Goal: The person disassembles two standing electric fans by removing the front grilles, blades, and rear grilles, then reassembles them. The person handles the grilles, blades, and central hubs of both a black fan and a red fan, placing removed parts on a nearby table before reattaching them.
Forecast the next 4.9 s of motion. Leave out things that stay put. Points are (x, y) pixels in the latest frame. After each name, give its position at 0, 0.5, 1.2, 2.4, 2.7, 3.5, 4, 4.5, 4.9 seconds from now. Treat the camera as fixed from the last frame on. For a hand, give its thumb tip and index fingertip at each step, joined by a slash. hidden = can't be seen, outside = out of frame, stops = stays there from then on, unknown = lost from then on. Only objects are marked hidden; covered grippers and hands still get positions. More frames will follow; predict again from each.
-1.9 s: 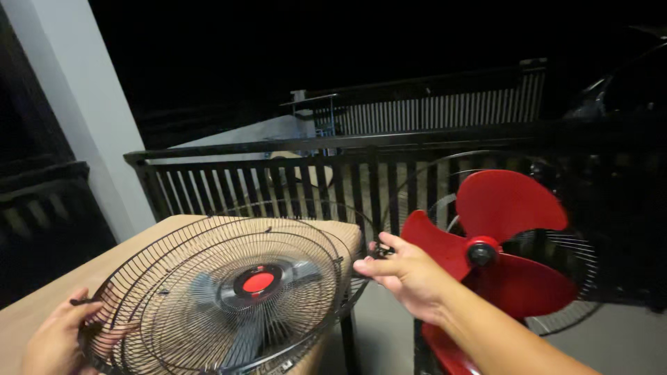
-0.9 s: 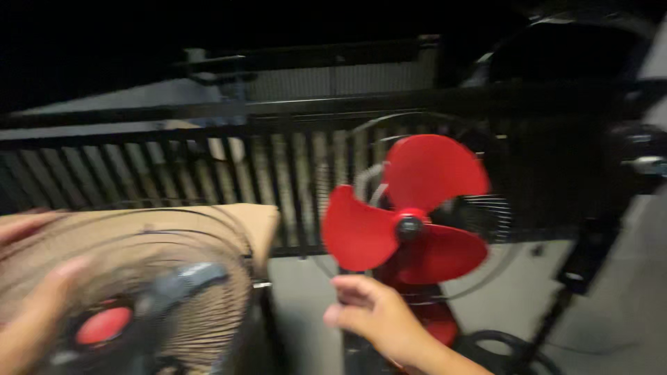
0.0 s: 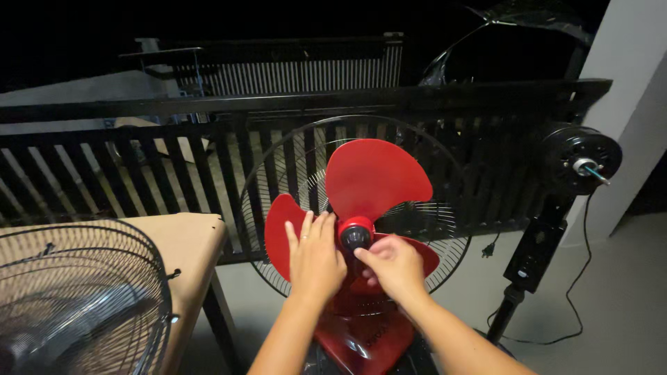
red three-blade propeller: (356, 233) (363, 234) (370, 231) (375, 227) stops
black blade cap: (355, 239) (362, 238) (371, 237) (378, 233) stops
left hand: (334, 248)/(330, 214) (333, 249)/(339, 222) (348, 244)/(344, 240) (352, 234)/(351, 262) (352, 233)/(350, 264) (352, 235)/(348, 259) (373, 266)/(360, 240) stops
right hand: (358, 252)/(367, 249) (358, 238)/(356, 261) (364, 243)/(387, 246) (375, 248)/(390, 251) (377, 247)/(388, 235) (375, 250)/(384, 230) (378, 248)/(384, 226) (377, 248)/(384, 231) (376, 251)/(387, 225)

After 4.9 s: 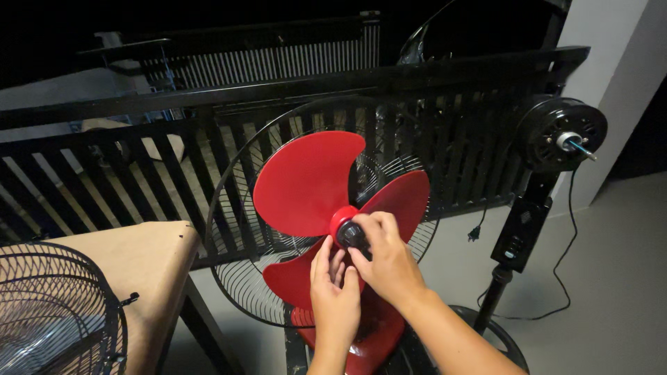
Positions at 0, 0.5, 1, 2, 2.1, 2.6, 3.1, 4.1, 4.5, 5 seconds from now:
red three-blade propeller: (347, 226) (346, 226) (343, 227) (343, 227) (343, 229) (340, 240) (328, 254) outside (10, 366) outside
black blade cap: (353, 234) (351, 234) (351, 236) hidden hidden (383, 250) (376, 277) outside outside outside
left hand: (350, 267)/(330, 238) (349, 268)/(329, 238) (348, 266)/(328, 238) (348, 239)/(330, 248) (348, 240)/(331, 248) (350, 246)/(330, 253) (325, 269)/(308, 278) outside outside outside
right hand: (350, 253)/(360, 223) (350, 252)/(359, 220) (345, 253)/(351, 219) (358, 241)/(366, 219) (358, 240)/(364, 222) (360, 244)/(368, 236) (347, 267)/(357, 251) outside outside outside

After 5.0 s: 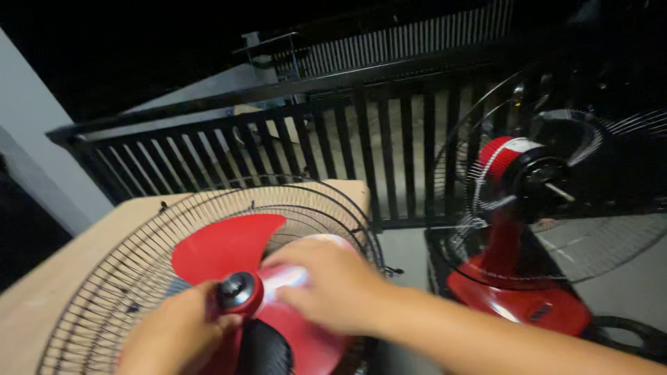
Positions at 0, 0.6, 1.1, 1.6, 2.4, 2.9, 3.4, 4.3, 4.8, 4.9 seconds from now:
red three-blade propeller: (240, 297) (234, 265) stops
left hand: (230, 322)/(216, 293) (574, 237)/(547, 203) (512, 207)/(505, 180) (534, 209)/(520, 177) (531, 211)/(516, 178) (532, 205)/(527, 180) (534, 195)/(528, 173) (526, 194)/(524, 183) (526, 196)/(525, 173) (524, 195)/(524, 177)
right hand: (276, 299)/(272, 265) (571, 232)/(597, 194) (538, 204)/(553, 167) (531, 197)/(544, 168) (554, 196)/(550, 162) (570, 191)/(545, 163) (549, 202)/(550, 169) (548, 195)/(539, 165) (531, 203)/(545, 170) (530, 203)/(543, 170)

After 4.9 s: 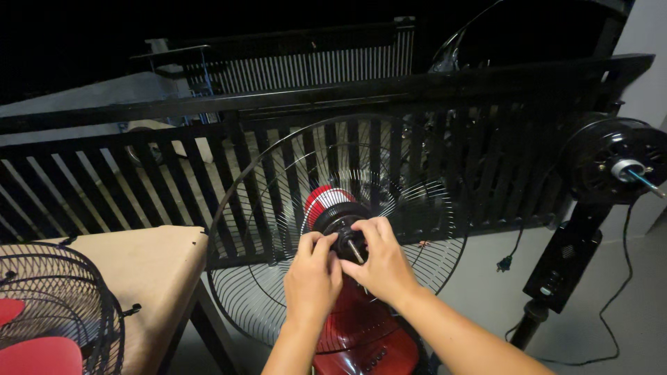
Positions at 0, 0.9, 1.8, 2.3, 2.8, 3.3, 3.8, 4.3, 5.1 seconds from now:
left hand: (334, 254)/(333, 235) (337, 252)/(333, 239) (342, 255)/(337, 226) (342, 259)/(332, 243) (347, 264)/(339, 225) (345, 261)/(332, 225) (347, 259)/(332, 241) (347, 263)/(338, 225) (342, 262)/(342, 222)
right hand: (345, 259)/(355, 226) (349, 257)/(358, 219) (375, 257)/(374, 229) (374, 249)/(372, 226) (370, 256)/(370, 226) (370, 265)/(370, 235) (366, 266)/(368, 235) (369, 264)/(365, 232) (371, 260)/(369, 233)

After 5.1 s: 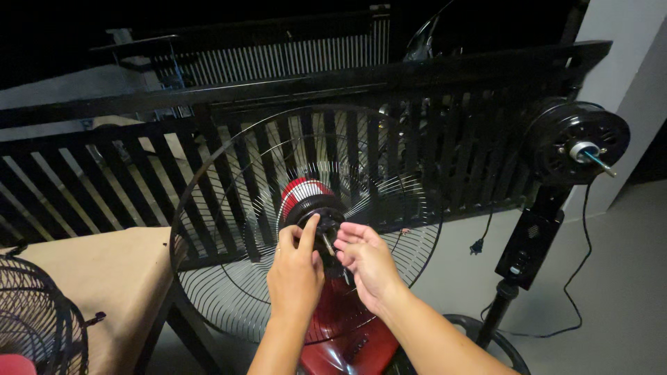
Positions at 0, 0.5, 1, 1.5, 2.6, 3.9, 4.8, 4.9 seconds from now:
black grille lock nut: (325, 235) (321, 236) (320, 238) (325, 238) (325, 243) outside hidden hidden
left hand: (315, 258)/(313, 218) (315, 252)/(302, 239) (320, 255)/(307, 225) (321, 258)/(320, 218) (333, 256)/(318, 225) outside outside (146, 368)/(112, 317)
right hand: (345, 255)/(343, 228) (347, 255)/(344, 230) (345, 251)/(344, 228) (349, 251)/(347, 226) (349, 262)/(344, 237) outside (200, 353)/(216, 312) (291, 302)/(302, 276)

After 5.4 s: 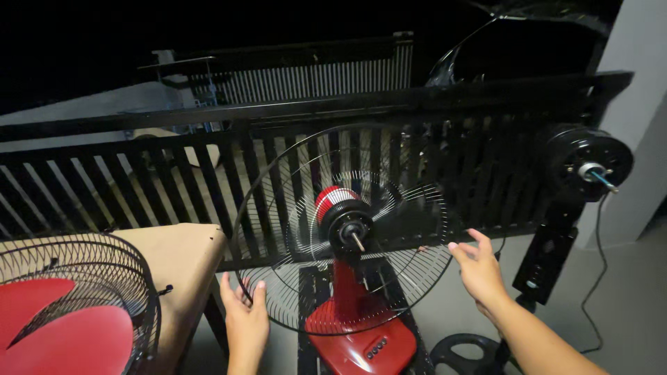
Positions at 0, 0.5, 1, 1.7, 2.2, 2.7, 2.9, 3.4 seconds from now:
black rear wire grille: (350, 231) (347, 241) (355, 238) (78, 229) outside outside outside outside
left hand: (259, 285)/(230, 274) (244, 293)/(243, 277) (224, 315)/(221, 294) outside outside outside outside outside
right hand: (452, 247)/(471, 232) (454, 258)/(455, 246) (492, 246)/(492, 228) (332, 285)/(351, 187) (76, 335)/(119, 253) (108, 321)/(125, 283) (109, 320)/(133, 287) outside/(103, 295)

